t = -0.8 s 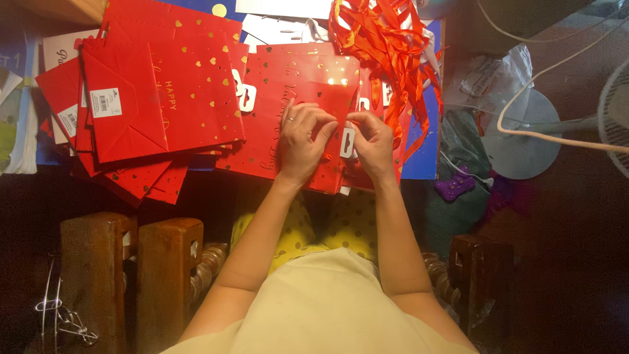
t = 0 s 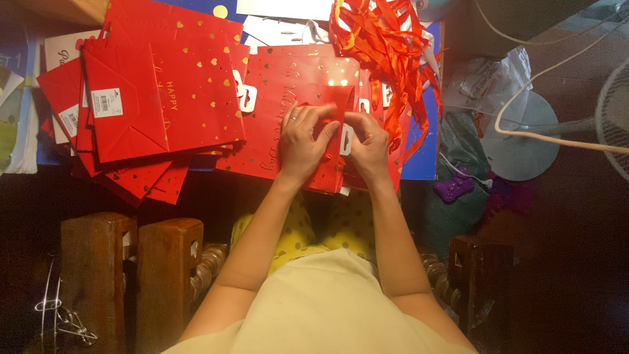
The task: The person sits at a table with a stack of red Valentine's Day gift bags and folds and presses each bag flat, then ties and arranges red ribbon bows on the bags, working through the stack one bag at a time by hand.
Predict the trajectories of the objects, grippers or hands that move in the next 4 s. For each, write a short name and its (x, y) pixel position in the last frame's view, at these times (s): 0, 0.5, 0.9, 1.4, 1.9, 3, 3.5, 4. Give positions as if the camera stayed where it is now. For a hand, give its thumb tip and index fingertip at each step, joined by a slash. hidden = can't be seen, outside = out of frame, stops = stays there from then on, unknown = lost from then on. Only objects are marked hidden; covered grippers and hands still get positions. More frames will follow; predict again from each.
red ribbon handle: (306, 105) (310, 110) (305, 106) (300, 119) (305, 109) (308, 103) (304, 105) (302, 113)
left hand: (337, 123)/(331, 108) (324, 115)/(320, 115) (333, 119)/(332, 114) (308, 111)/(306, 105) (330, 162)/(322, 154) (328, 131)/(322, 124) (328, 133)/(321, 131) (328, 132)/(321, 130)
right hand: (351, 130)/(344, 116) (342, 127)/(341, 119) (344, 127)/(342, 118) (337, 130)/(341, 120) (343, 125)/(343, 118) (338, 145)/(334, 130) (337, 136)/(339, 132) (332, 140)/(334, 128)

